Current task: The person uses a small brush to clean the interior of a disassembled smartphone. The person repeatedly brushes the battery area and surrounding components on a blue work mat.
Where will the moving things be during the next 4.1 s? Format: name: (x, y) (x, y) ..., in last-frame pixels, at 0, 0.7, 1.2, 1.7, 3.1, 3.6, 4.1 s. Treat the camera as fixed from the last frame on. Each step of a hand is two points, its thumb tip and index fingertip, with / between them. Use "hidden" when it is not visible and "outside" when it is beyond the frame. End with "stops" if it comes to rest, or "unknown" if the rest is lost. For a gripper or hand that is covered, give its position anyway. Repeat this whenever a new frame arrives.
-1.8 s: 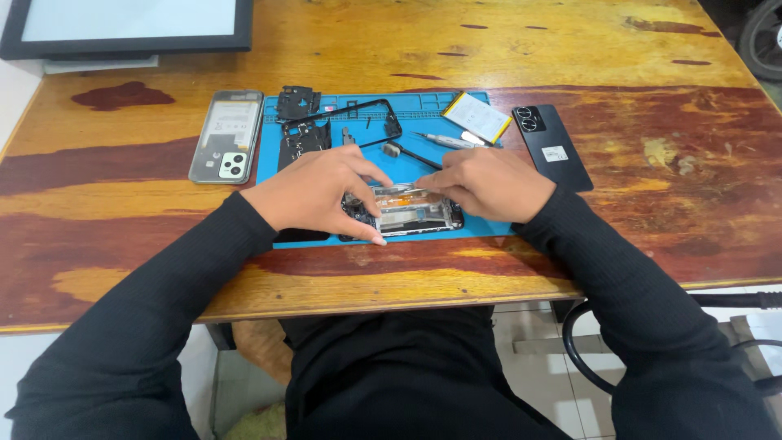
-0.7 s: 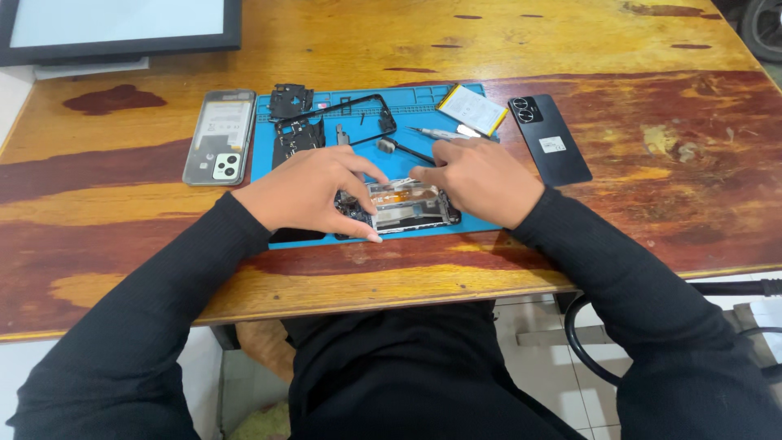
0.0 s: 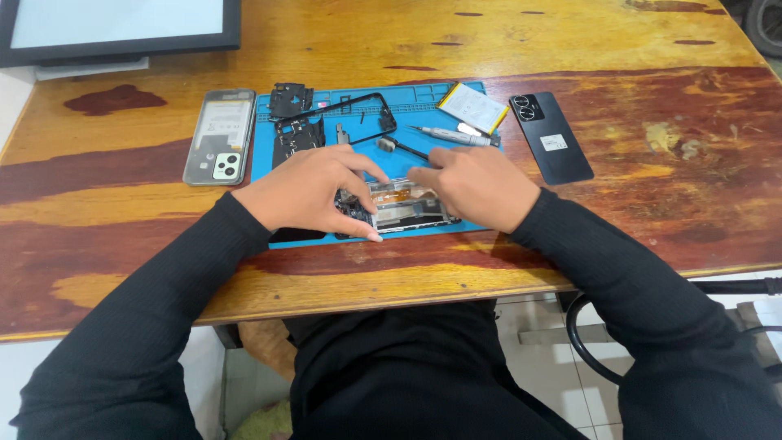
right hand: (442, 191)/(416, 172) (427, 192)/(408, 176) stops

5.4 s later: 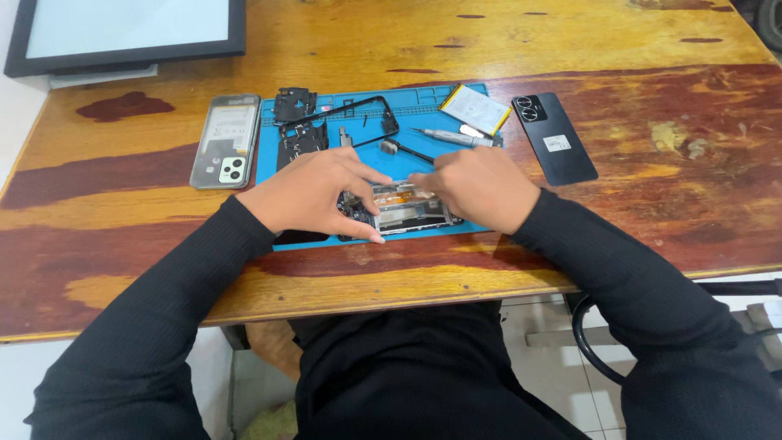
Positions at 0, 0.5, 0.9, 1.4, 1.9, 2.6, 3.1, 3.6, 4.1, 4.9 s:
thin silver metal tool: (404, 183) (400, 183) (401, 186) (401, 186) (410, 183) (429, 173) (421, 178) (425, 176) (406, 186) (411, 183)
right hand: (433, 187)/(412, 181) (435, 186)/(406, 174) (435, 192)/(411, 185) (441, 192)/(411, 179) (434, 182)/(418, 176) (410, 183)/(444, 173) (399, 188)/(446, 177) (404, 186)/(454, 176) (417, 158)/(441, 173) (423, 159)/(440, 171)

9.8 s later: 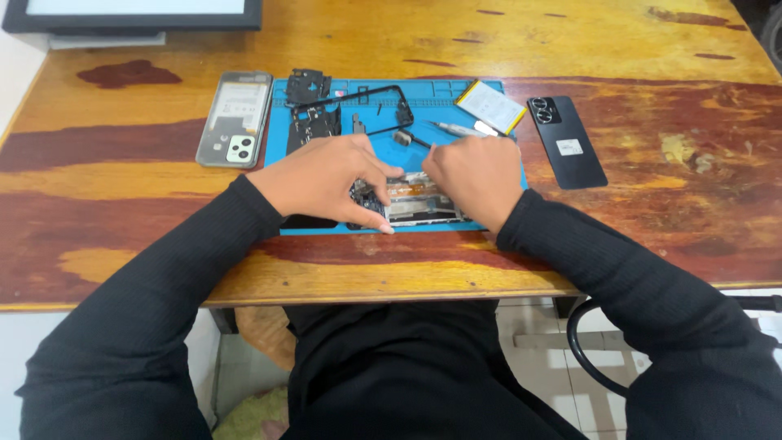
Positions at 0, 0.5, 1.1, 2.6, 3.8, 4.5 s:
small black-handled brush: (420, 143) (420, 143) (420, 143) (443, 145) (444, 148) (462, 138)
thin silver metal tool: (418, 177) (418, 178) (419, 177) (454, 155) (456, 154) (464, 138)
left hand: (380, 231)/(379, 204) (380, 234)/(375, 206) (379, 234)/(378, 205) (381, 238)/(377, 210) (387, 235)/(393, 186) (386, 237)/(395, 187)
right hand: (434, 166)/(447, 177) (433, 167)/(447, 178) (437, 163)/(450, 178) (443, 163)/(469, 152) (464, 174)/(468, 154) (473, 150)/(475, 149)

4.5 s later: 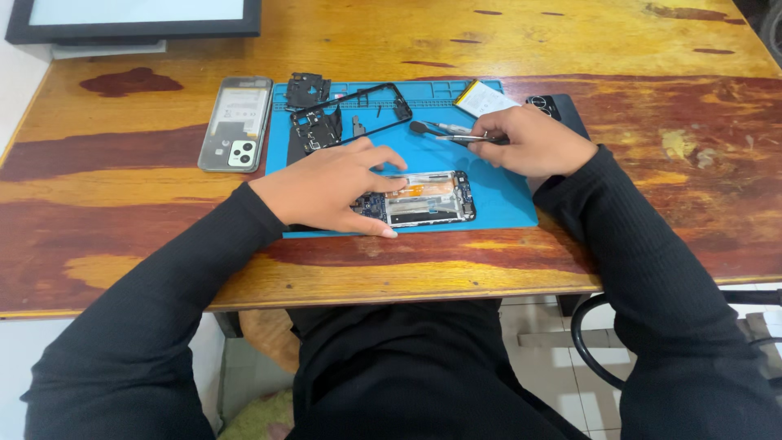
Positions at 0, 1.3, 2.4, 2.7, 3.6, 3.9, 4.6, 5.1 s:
small black-handled brush: (462, 138) (444, 180) (457, 172) (444, 172) (455, 169) stops
thin silver metal tool: (464, 138) (461, 176) (475, 163) stops
left hand: (388, 238)/(397, 189) (387, 241)/(401, 177) (383, 241)/(399, 173) stops
right hand: (473, 150)/(475, 149) (452, 193)/(457, 197) (465, 182)/(472, 185) (464, 181)/(468, 182) (463, 182)/(464, 179) (456, 185)/(454, 181) stops

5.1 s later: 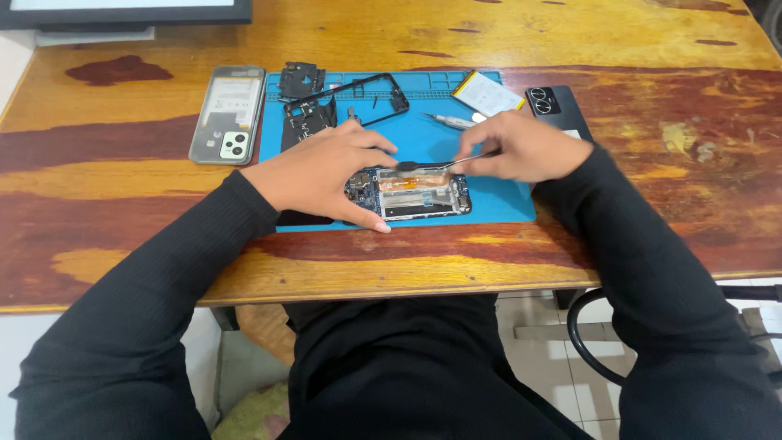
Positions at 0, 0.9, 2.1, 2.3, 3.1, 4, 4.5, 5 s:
small black-handled brush: (450, 163) (433, 175) (442, 122) (469, 136) stops
thin silver metal tool: (468, 158) (454, 171) (435, 169) (431, 178) (428, 205) (418, 186) (418, 176) (418, 179)
left hand: (377, 234)/(390, 164) (379, 234)/(391, 165) (379, 235)/(384, 182) (379, 236)/(379, 185) (379, 233)/(390, 168) stops
right hand: (454, 177)/(457, 174) (448, 184)/(453, 179) (427, 176)/(417, 165) (418, 190)/(412, 178) (412, 207)/(406, 191) (406, 195)/(400, 180) (409, 185)/(400, 178) (408, 188)/(401, 179)

